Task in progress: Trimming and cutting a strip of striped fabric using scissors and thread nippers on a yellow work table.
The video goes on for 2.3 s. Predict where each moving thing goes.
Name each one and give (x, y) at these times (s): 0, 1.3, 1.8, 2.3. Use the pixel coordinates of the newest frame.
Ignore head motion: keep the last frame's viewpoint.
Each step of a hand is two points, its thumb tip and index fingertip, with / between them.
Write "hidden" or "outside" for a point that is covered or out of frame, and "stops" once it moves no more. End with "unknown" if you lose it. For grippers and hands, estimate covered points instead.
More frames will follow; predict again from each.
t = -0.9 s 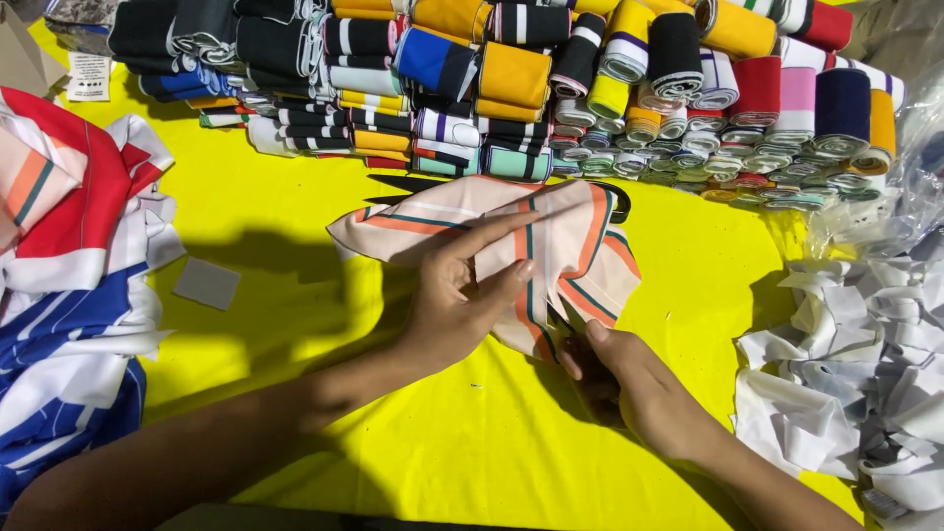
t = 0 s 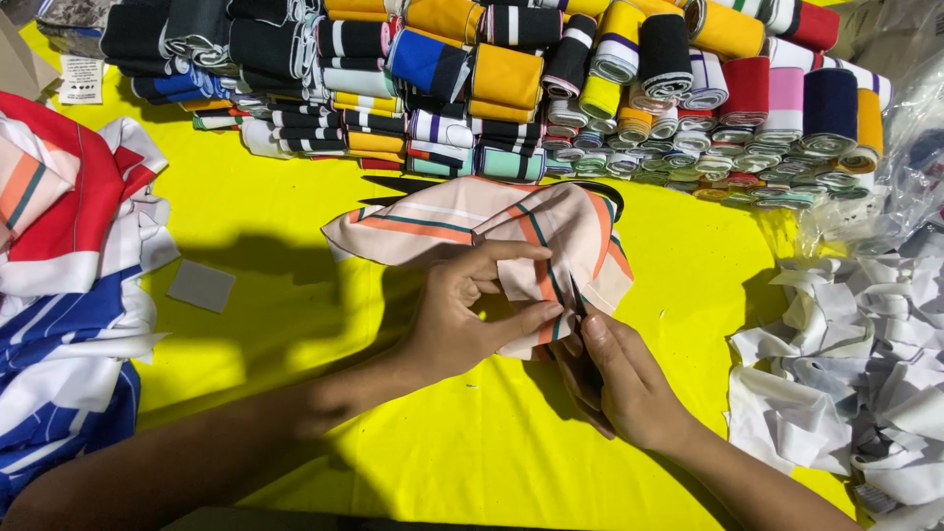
left hand: (555, 312)/(547, 259) (555, 303)/(538, 237) (554, 303)/(537, 243) (556, 308)/(539, 247)
right hand: (585, 315)/(583, 368) (582, 321)/(586, 372) (582, 324)/(580, 395) (582, 328)/(585, 383)

